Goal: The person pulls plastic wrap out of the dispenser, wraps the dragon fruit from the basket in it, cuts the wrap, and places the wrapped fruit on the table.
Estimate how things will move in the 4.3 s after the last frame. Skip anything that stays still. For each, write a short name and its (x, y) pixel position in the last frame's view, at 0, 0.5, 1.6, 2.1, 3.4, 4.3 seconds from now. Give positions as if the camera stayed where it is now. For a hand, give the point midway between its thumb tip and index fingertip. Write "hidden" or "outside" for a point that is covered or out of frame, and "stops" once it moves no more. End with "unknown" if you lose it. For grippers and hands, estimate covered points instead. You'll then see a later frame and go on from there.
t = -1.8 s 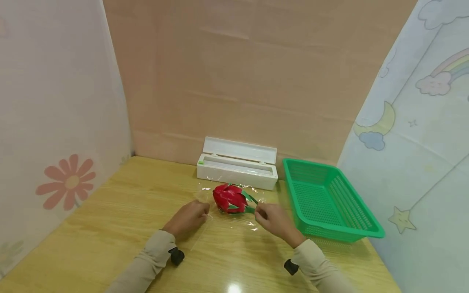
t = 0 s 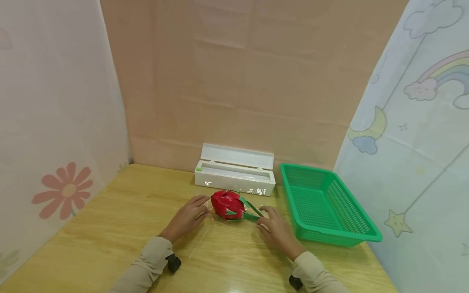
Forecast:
red dragon fruit: (229, 205) (229, 205) (232, 202) (230, 202) (233, 199) (234, 191)
clear plastic wrap sheet: (232, 204) (233, 204) (237, 198) (235, 197) (239, 196) (238, 192)
left hand: (211, 218) (217, 212) (222, 193) (217, 191) (235, 197) (234, 195)
right hand: (260, 229) (258, 222) (262, 199) (259, 198) (260, 195) (261, 191)

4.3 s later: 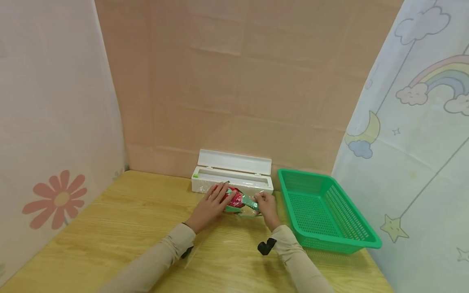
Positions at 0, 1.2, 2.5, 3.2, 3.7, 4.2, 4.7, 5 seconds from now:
red dragon fruit: (232, 199) (235, 201) (233, 193) (233, 183) (232, 180) (235, 172) (238, 162) (237, 162)
clear plastic wrap sheet: (236, 199) (239, 197) (235, 191) (234, 183) (232, 180) (235, 172) (238, 163) (237, 162)
left hand: (231, 203) (236, 205) (237, 192) (236, 181) (233, 185) (237, 173) (240, 163) (239, 162)

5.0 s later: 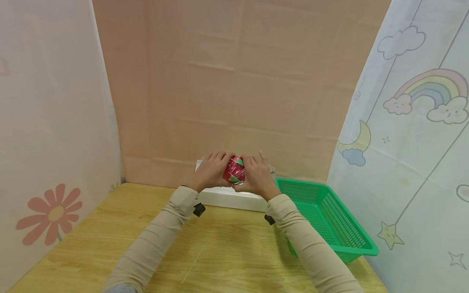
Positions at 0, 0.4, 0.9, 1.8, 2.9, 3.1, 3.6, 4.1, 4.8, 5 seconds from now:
red dragon fruit: (234, 170) (234, 172) (232, 176) (231, 193) (229, 212) (229, 212) (231, 211) (231, 207) stops
clear plastic wrap sheet: (234, 171) (234, 173) (231, 177) (232, 193) (233, 211) (233, 211) (233, 207) (233, 203) stops
left hand: (237, 171) (235, 174) (233, 181) (231, 195) (228, 209) (228, 209) (226, 200) (223, 199) (214, 206) (214, 205)
right hand: (239, 172) (238, 175) (236, 182) (236, 197) (234, 206) (235, 205) (239, 203) (239, 197) (234, 198) (235, 199)

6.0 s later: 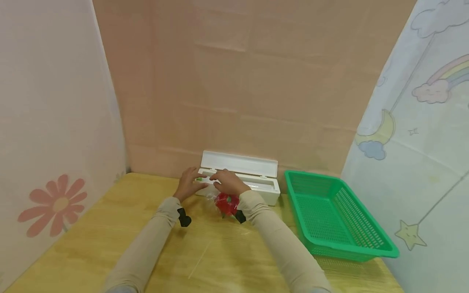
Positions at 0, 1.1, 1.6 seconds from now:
right hand: (214, 183) (204, 183) (207, 182)

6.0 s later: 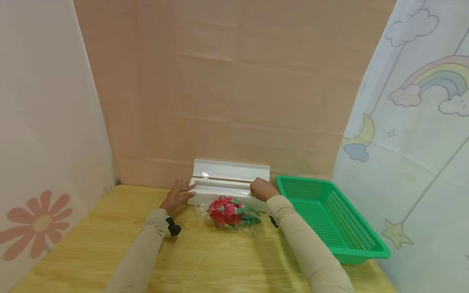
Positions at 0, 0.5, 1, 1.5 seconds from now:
right hand: (256, 197) (260, 196) (262, 193) (273, 195)

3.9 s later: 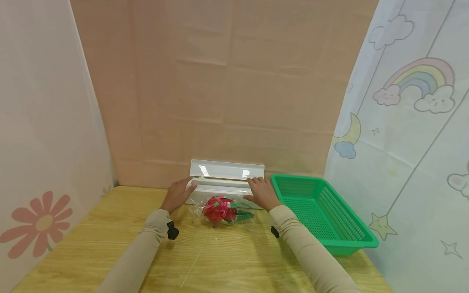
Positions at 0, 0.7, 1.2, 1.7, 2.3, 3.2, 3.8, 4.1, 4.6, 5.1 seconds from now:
left hand: (195, 182) (204, 184) (210, 187) (215, 193) (217, 203) (219, 208) (221, 205) (218, 205) (213, 203) (206, 200)
right hand: (248, 190) (238, 192) (235, 195) (231, 199) (228, 208) (227, 211) stops

